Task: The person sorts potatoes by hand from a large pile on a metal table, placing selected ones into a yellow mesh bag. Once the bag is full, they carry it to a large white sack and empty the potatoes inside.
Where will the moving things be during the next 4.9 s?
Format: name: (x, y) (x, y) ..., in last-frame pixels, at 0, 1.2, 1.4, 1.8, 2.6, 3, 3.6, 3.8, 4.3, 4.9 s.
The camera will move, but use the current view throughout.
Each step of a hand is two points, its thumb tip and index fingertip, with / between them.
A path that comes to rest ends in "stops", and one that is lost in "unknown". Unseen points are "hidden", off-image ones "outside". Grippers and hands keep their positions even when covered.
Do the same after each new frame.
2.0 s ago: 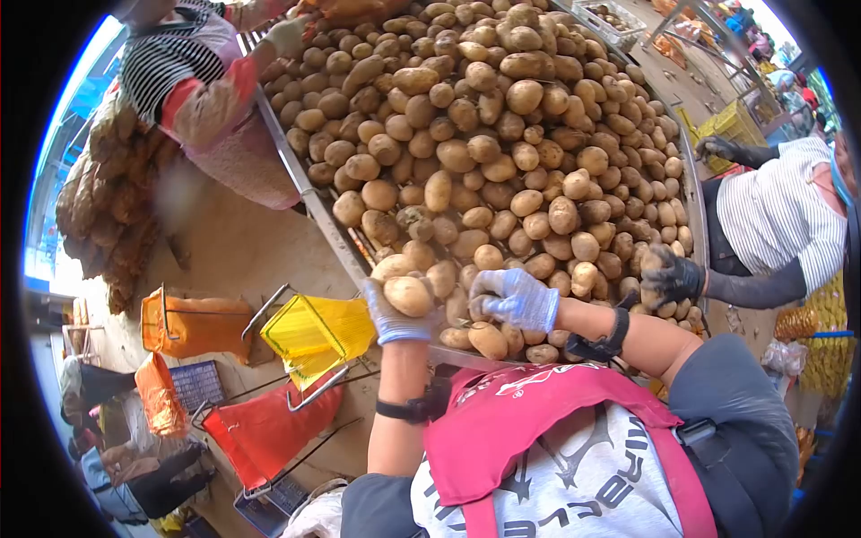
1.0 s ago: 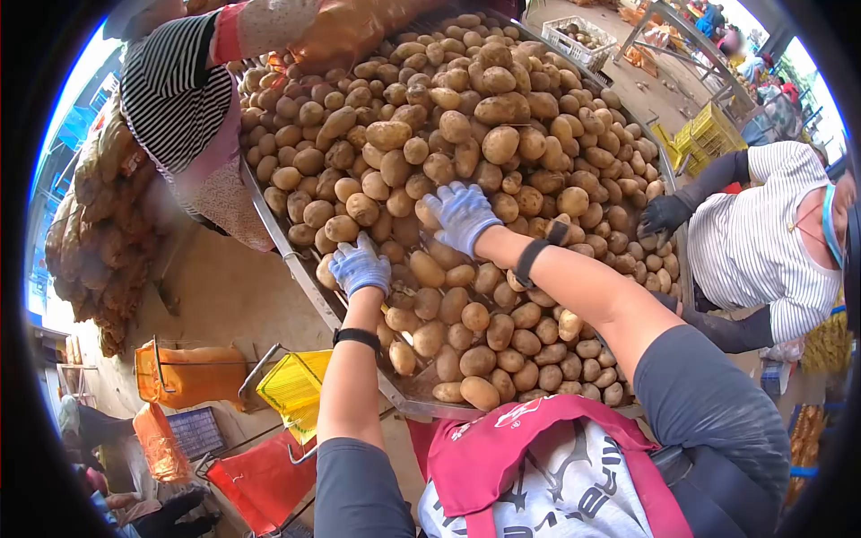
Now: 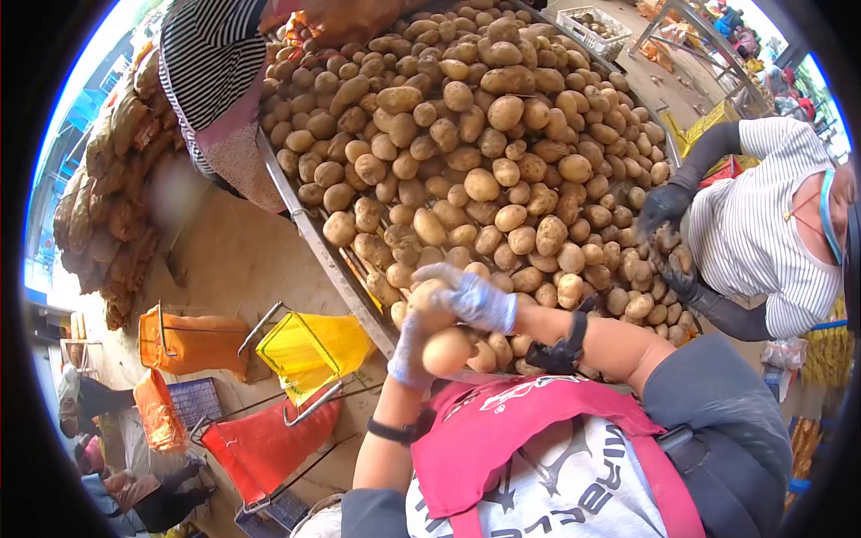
oval pale potato: (339, 229) (334, 207) (319, 226) (358, 315) hidden hidden hidden hidden hidden hidden
round tan potato: hidden hidden (361, 234) (404, 330) hidden hidden hidden hidden hidden hidden
round pale potato: (482, 184) (492, 186) (483, 195) (389, 288) hidden hidden hidden hidden hidden hidden
pair of round potatoes: hidden hidden hidden hidden hidden hidden hidden hidden (445, 271) (445, 332)
left hand: (405, 309)/(456, 298) (344, 199)/(340, 201) (298, 224)/(345, 204) (324, 328)/(376, 287) (371, 282)/(364, 269) (462, 276)/(453, 243) (472, 284)/(458, 252) (461, 282)/(451, 256) (441, 272)/(453, 248) (413, 314)/(456, 293)
right hand: (428, 300)/(413, 278) (494, 177)/(480, 186) (491, 179)/(468, 203) (408, 275)/(390, 255) (536, 273)/(530, 242) (548, 289)/(522, 251) (554, 306)/(550, 270) (554, 303)/(548, 268) (525, 257)/(525, 224) (509, 227)/(483, 240)

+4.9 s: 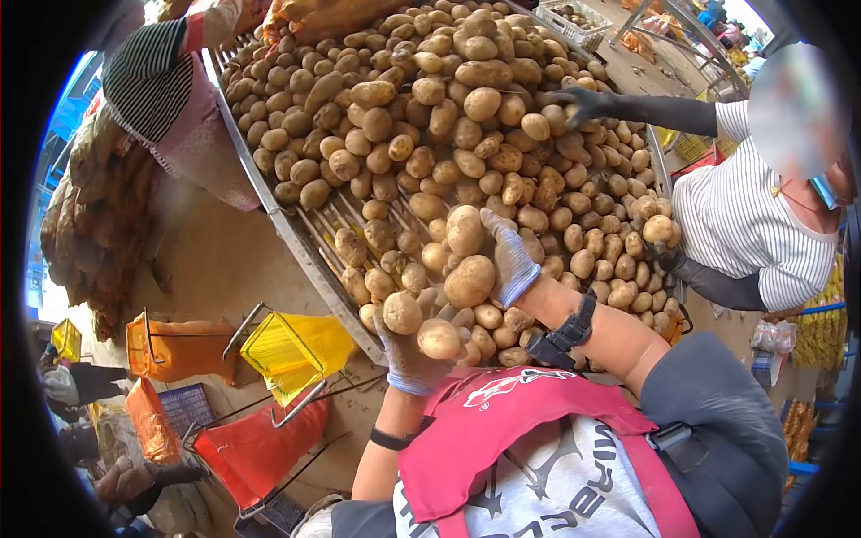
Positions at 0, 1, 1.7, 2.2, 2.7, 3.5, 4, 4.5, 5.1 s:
oval tan potato: hidden hidden (447, 303) (439, 357) (438, 393) (280, 400) hidden hidden hidden
round brown potato: hidden hidden hidden (527, 244) (438, 338) (261, 372) hidden hidden hidden
pair of oval potatoes: hidden hidden hidden hidden hidden hidden hidden (542, 279) (353, 358)
smooth oblong potato: (458, 348) (458, 348) (458, 348) (458, 348) (458, 348) (458, 348) (464, 339) (470, 330) (304, 408)
left hand: (386, 308)/(430, 285) (384, 313)/(379, 301) (434, 280)/(452, 270) (432, 329)/(445, 311) (398, 339)/(459, 331) (251, 374)/(275, 370) (473, 366)/(478, 327) (477, 348)/(476, 316) (269, 430)/(292, 395)
right hand: (482, 216)/(455, 230) (538, 339)/(536, 320) (531, 253)/(532, 228) (522, 256)/(519, 240) (457, 348)/(432, 305) (481, 289)/(470, 271) (466, 288)/(444, 261) (557, 256)/(535, 267) (336, 331)/(323, 336)

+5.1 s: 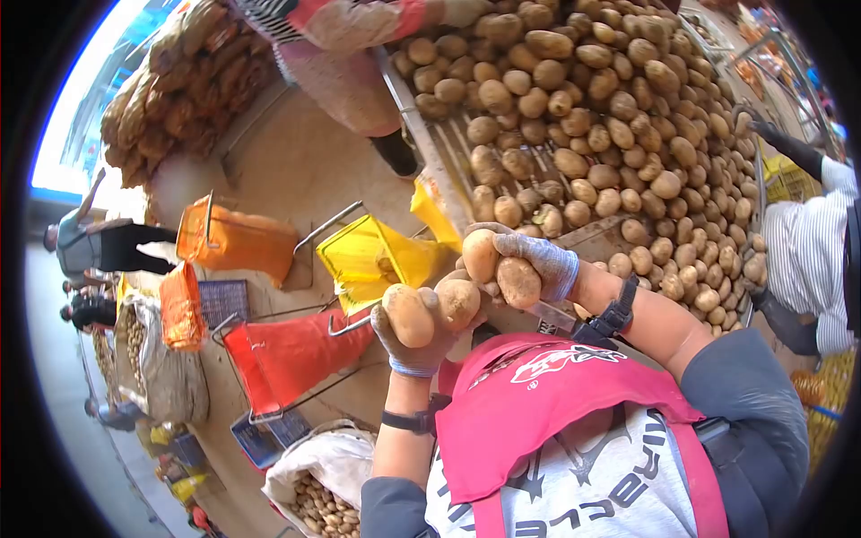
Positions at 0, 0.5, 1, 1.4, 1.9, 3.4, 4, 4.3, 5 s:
smooth oblong potato: (408, 315) (324, 326) hidden hidden hidden hidden hidden hidden hidden
round dirty potato: (456, 303) (344, 302) (465, 245) (563, 265) (611, 281) hidden hidden hidden hidden
left hand: (365, 330)/(410, 294) (289, 327)/(327, 301) (369, 249)/(366, 247) (538, 235)/(560, 241) (581, 238)/(615, 253) (407, 248)/(394, 234) (600, 288)/(612, 255) (633, 309)/(641, 289) (562, 258)/(580, 258)
right hand: (497, 234)/(467, 238) (339, 267)/(346, 244) (468, 243)/(457, 215) (580, 245)/(571, 239) (623, 286)/(618, 246) (626, 285)/(617, 258) (680, 290)/(678, 285) (639, 273)/(641, 255) (635, 230)/(620, 232)

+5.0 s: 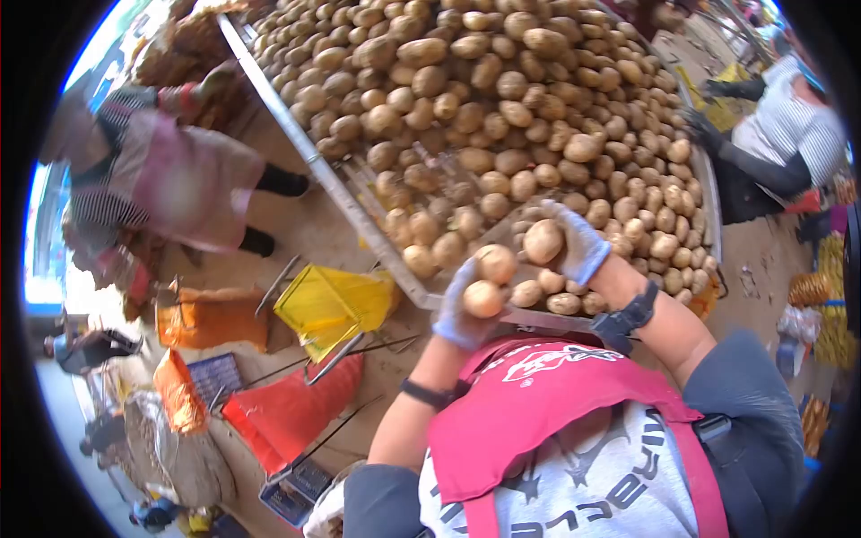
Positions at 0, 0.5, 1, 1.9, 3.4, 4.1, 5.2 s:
pair of small potatoes: (490, 281) (330, 323) hidden hidden hidden hidden hidden
small round potato: hidden hidden hidden hidden (610, 279) (554, 339) hidden
oval pale potato: hidden hidden hidden hidden (670, 257) (569, 304) hidden
left hand: (469, 259)/(493, 252) (309, 307)/(320, 306) (548, 305)/(536, 242) (636, 294)/(636, 242) (607, 290)/(604, 266) (534, 293)/(573, 311) (318, 368)/(316, 360)
right hand: (540, 206)/(524, 213) (470, 295)/(456, 255) (563, 286)/(560, 254) (690, 299)/(691, 279) (666, 266)/(667, 246) (577, 325)/(564, 286) (642, 280)/(636, 258)

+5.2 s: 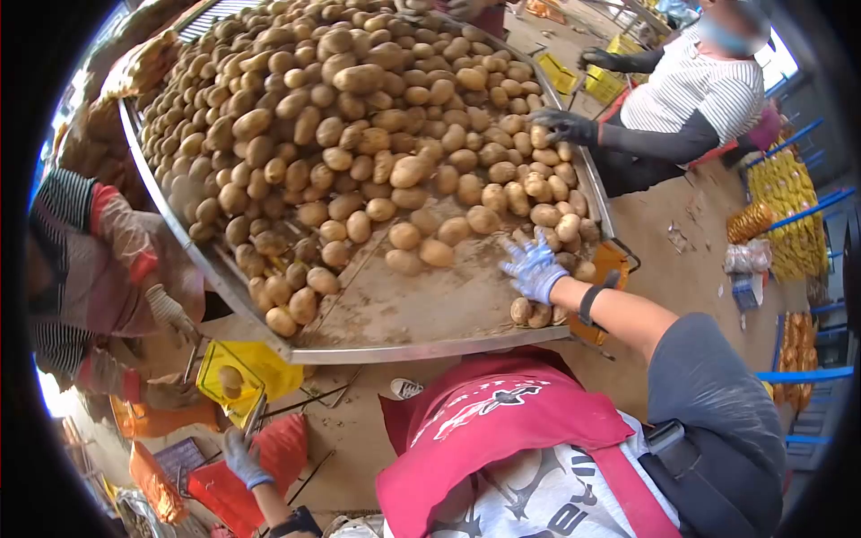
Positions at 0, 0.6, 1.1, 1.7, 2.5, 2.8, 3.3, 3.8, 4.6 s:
round tan potato: hidden hidden (399, 267) (346, 314) hidden hidden hidden hidden hidden
handful of small potatoes: hidden hidden hidden hidden hidden hidden (391, 290) (259, 475) (239, 456)
left hand: (231, 433)/(230, 426) (455, 240)/(432, 224) (402, 269)/(385, 262) (329, 304)/(344, 300) (360, 270)/(345, 243) (375, 308)/(363, 289) (425, 315)/(380, 283) (290, 519)/(270, 510) (228, 472)/(234, 448)
right hand: (511, 284)/(499, 263) (470, 243)/(468, 232) (401, 205)/(395, 173) (375, 215)/(375, 204) (340, 243)/(331, 236) (356, 249)/(342, 236) (383, 265)/(367, 280) (241, 466)/(244, 475) (242, 460)/(233, 451)

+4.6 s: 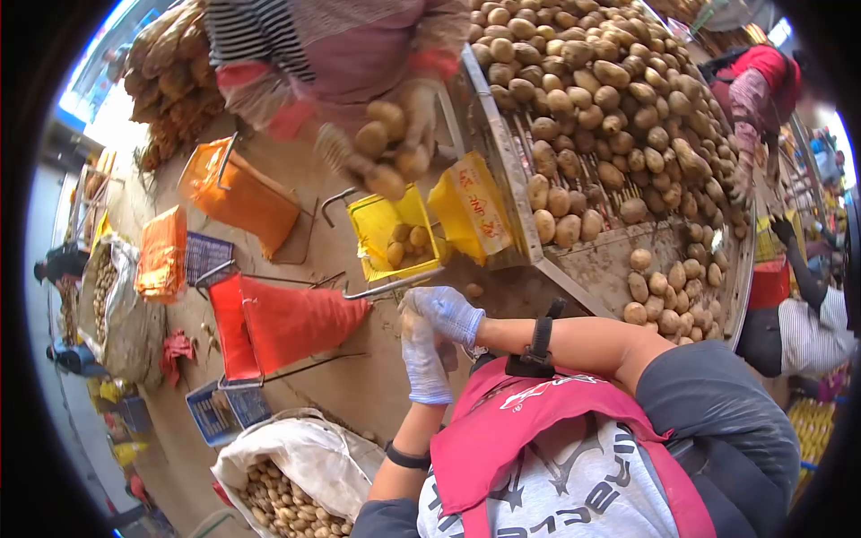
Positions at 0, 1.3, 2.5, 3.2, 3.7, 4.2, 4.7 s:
large rough potato: hidden hidden (721, 241) (709, 261) (642, 276) (437, 383) (309, 465)
left hand: (411, 319)/(419, 298) (652, 230)/(644, 225) (721, 270)/(713, 238) (693, 255)/(705, 268) (545, 376)/(542, 374) (377, 473)/(387, 466) (379, 518)/(393, 498)
right hand: (408, 315)/(396, 298) (707, 194)/(708, 177) (733, 258)/(723, 219) (713, 292)/(718, 231) (662, 267)/(631, 279) (437, 388)/(426, 366) (304, 475)/(303, 451)

